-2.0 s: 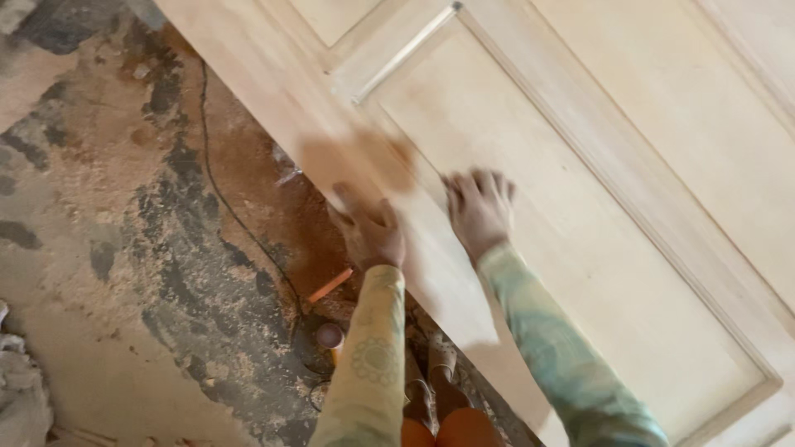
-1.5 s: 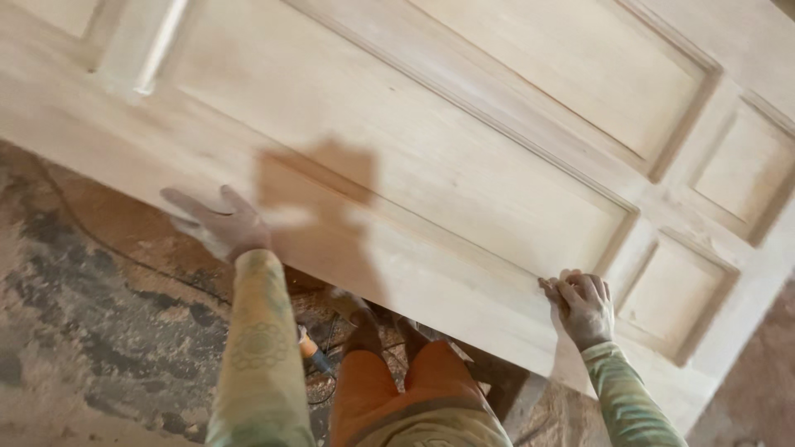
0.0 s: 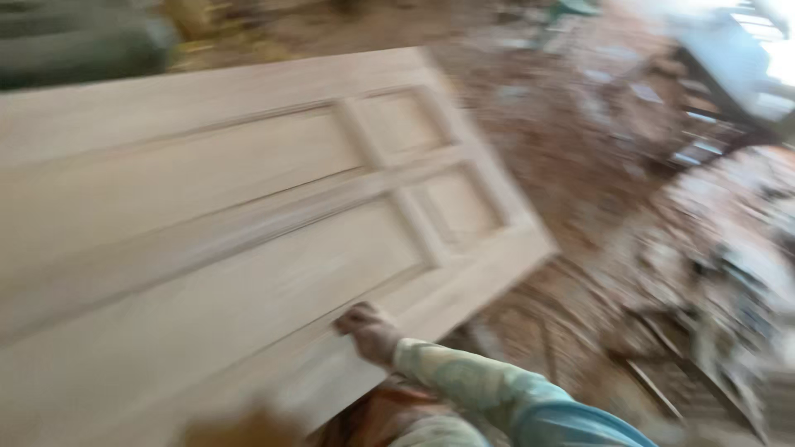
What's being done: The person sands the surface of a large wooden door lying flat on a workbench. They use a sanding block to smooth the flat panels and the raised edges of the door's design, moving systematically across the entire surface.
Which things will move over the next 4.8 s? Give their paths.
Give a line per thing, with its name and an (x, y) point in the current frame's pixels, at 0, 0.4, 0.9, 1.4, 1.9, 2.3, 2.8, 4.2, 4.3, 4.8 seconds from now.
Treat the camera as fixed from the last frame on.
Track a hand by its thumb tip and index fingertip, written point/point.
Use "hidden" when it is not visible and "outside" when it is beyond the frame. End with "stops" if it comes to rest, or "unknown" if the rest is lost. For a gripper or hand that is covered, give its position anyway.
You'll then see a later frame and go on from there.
small folded reddish-brown sandpaper: (342, 325) outside (84, 407) (50, 430) outside outside outside outside outside outside
left hand: (218, 418)/outside outside outside outside outside outside outside outside outside outside
right hand: (353, 328)/(334, 328) outside (94, 416)/(80, 421) (49, 440)/(32, 438) (14, 411)/(17, 407) outside outside (0, 341)/(5, 333) outside outside

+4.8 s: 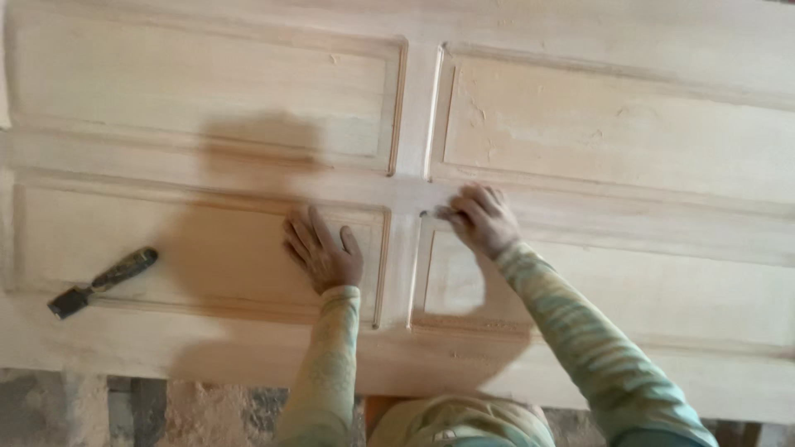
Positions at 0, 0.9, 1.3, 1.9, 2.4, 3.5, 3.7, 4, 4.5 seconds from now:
small folded reddish-brown sandpaper: (443, 212) (473, 209) (422, 204) (477, 203) (588, 218) (670, 235) (615, 230) (688, 228) (752, 235)
left hand: (341, 220)/(305, 199) (341, 223)/(308, 204) (342, 223)/(309, 202) (343, 223)/(312, 201) (341, 217)/(311, 196) (662, 236)/(661, 221) (620, 235)/(619, 222) (679, 236)/(675, 221) (743, 243)/(742, 229)
right hand: (448, 211)/(454, 202) (489, 220)/(482, 207) (437, 213)/(439, 202) (484, 211)/(482, 201) (588, 221)/(605, 205) (706, 322)/(740, 322) stops

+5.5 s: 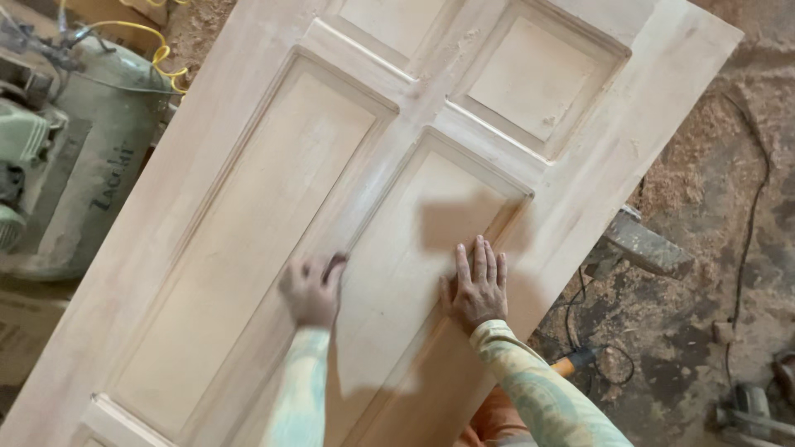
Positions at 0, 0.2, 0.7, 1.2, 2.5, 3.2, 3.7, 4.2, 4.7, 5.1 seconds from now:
small folded reddish-brown sandpaper: (337, 262) (366, 231) (331, 275) (322, 287) (245, 420) (234, 433) (322, 328) (401, 407) (506, 245) (471, 298)
left hand: (347, 259)/(331, 260) (371, 229)/(354, 230) (334, 280)/(316, 274) (329, 294)/(307, 298) (244, 428)/(230, 433) outside (320, 350)/(313, 358) (406, 423)/(401, 403) (497, 271)/(499, 252) (468, 325)/(472, 299)
right hand: (444, 281)/(461, 248) (446, 280)/(465, 247) (444, 277)/(463, 244) (445, 278)/(464, 247) (419, 303)/(447, 266) (423, 305)/(451, 269) (427, 295)/(457, 262) (432, 296)/(456, 262) (570, 273)/(577, 250) (538, 250)/(543, 227)

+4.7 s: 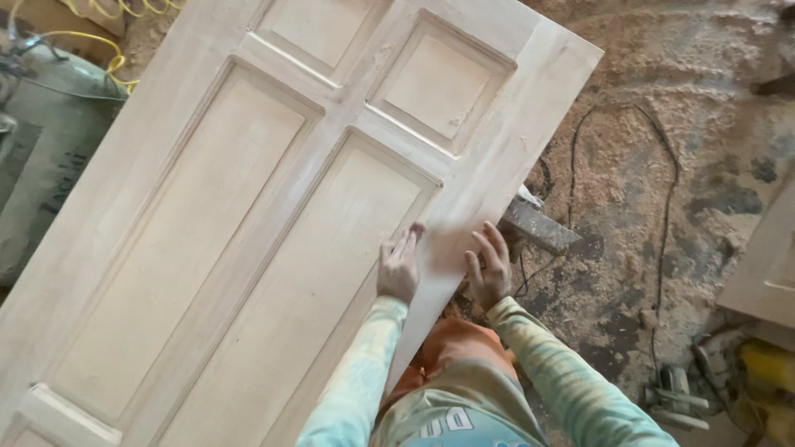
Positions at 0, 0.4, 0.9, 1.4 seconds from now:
small folded reddish-brown sandpaper: (415, 231) (383, 278) (429, 212) (416, 163)
left hand: (407, 254)/(409, 237) (381, 302)/(383, 278) (429, 226)/(422, 215) (329, 229)/(309, 210)
right hand: (467, 253)/(474, 233) (440, 234)/(444, 213) (445, 216)/(446, 211) (422, 170)/(424, 162)

